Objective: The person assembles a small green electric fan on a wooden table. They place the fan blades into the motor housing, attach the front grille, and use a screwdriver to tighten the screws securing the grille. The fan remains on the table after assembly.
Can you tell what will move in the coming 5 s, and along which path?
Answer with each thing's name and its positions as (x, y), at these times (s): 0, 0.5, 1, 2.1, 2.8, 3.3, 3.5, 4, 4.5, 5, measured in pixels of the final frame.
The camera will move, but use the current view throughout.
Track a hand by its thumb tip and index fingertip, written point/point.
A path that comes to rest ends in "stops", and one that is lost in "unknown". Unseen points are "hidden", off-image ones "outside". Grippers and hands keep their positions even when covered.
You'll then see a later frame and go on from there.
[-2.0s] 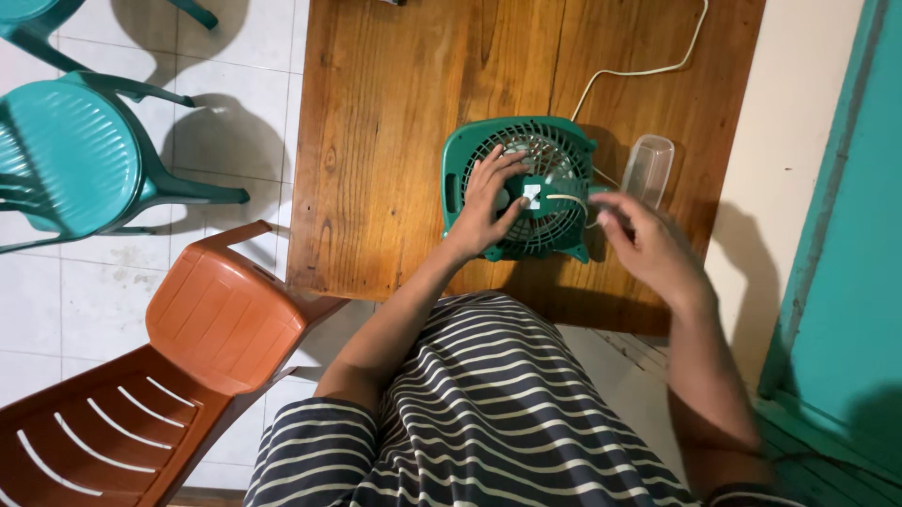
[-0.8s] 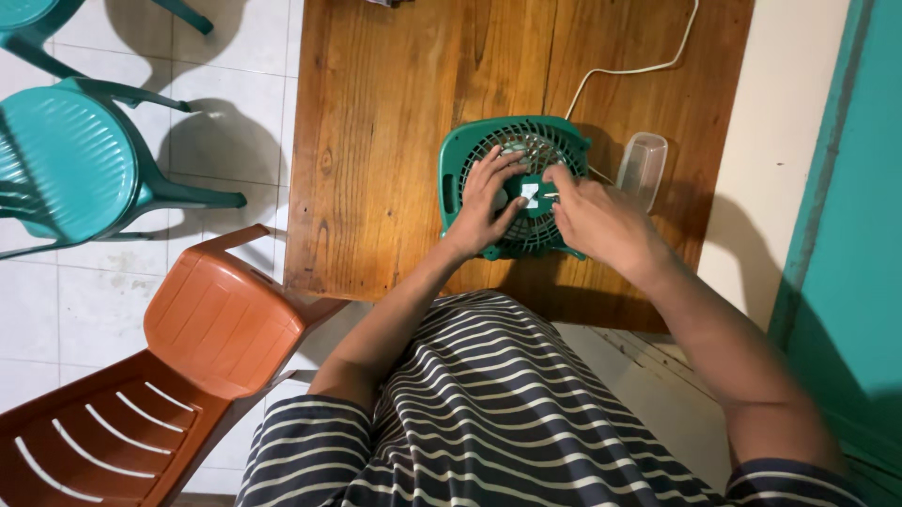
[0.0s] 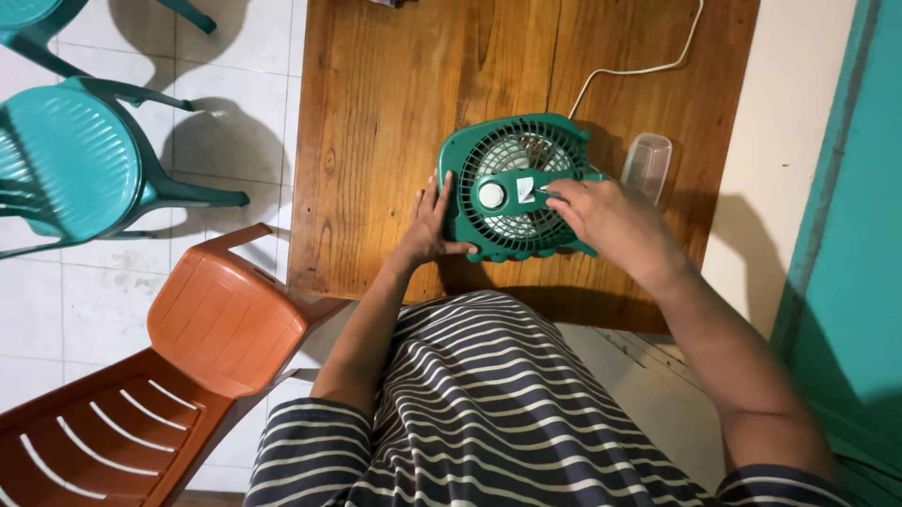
left hand: (476, 259)/(446, 174) (522, 206)/(512, 187) (518, 191)/(511, 189) (513, 226)/(504, 171) (522, 244)/(506, 171) (525, 244)/(508, 172) (524, 246)/(513, 175) (524, 248)/(514, 177) (519, 239)/(504, 164) (520, 243)/(518, 183)
right hand: (550, 205)/(552, 190) (543, 205)/(546, 192) (545, 204)/(545, 191) (539, 200)/(548, 187) (539, 194)/(554, 180) (561, 199)/(560, 190) (556, 199)/(552, 191) (556, 195)/(567, 176) (544, 206)/(533, 186) (535, 186)/(555, 177)

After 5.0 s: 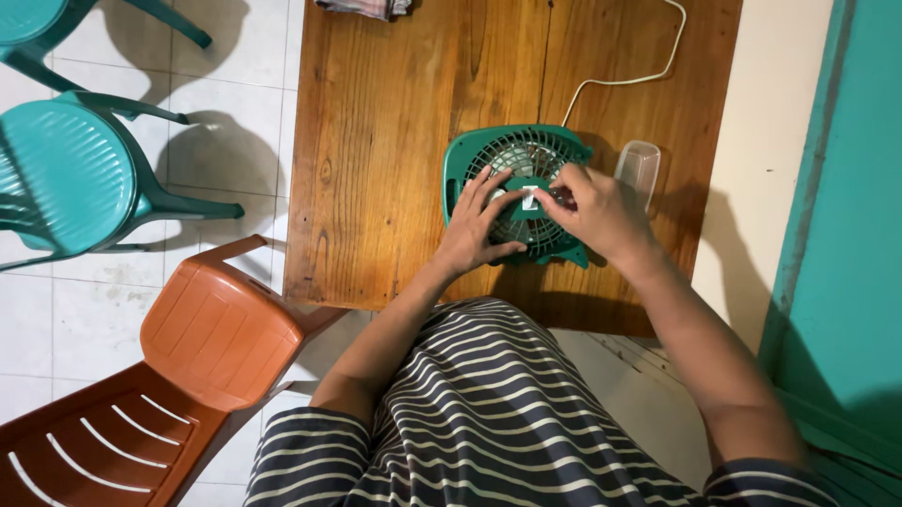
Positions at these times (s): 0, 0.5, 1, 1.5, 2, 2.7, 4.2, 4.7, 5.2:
right hand: (539, 194)/(558, 184) (556, 205)/(549, 190) (549, 197)/(575, 193) (553, 218)/(540, 201) (541, 198)/(567, 196) (561, 213)/(549, 195) (558, 213)/(567, 198) (548, 205)/(574, 201) (567, 220)/(558, 197)

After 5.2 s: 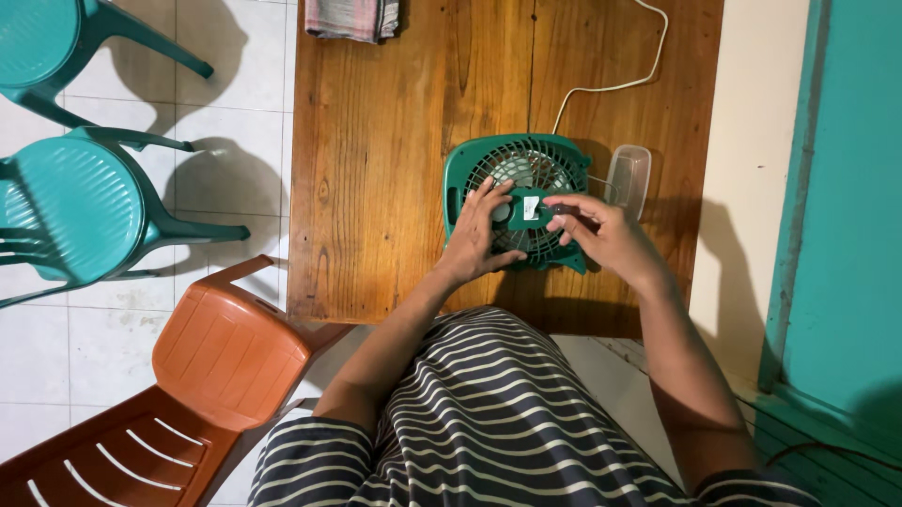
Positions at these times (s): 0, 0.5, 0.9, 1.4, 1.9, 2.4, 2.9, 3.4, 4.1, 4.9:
small green electric fan: (517, 203) (517, 204) (518, 204) (518, 202) (518, 207) (520, 197) (522, 198) (526, 201) (519, 184) (530, 201)
small dark-handled screwdriver: (562, 210) (561, 211) (564, 212) (562, 210) (566, 226) (726, 203) (657, 227) (661, 220) (640, 212) (580, 220)
left hand: (524, 258)/(507, 199) (524, 259)/(507, 198) (523, 260)/(506, 199) (523, 259)/(506, 198) (523, 260)/(508, 200) (518, 251)/(501, 183) (515, 253)/(499, 184) (523, 253)/(502, 186) (520, 232)/(507, 173) (534, 231)/(543, 207)
right hand: (558, 222)/(547, 201) (549, 217)/(564, 208) (545, 211)/(566, 209) (546, 206)/(569, 210) (543, 217)/(565, 218) (731, 190)/(733, 183) (616, 218)/(626, 215) (615, 216)/(621, 207) (622, 206)/(628, 200) (551, 218)/(541, 215)

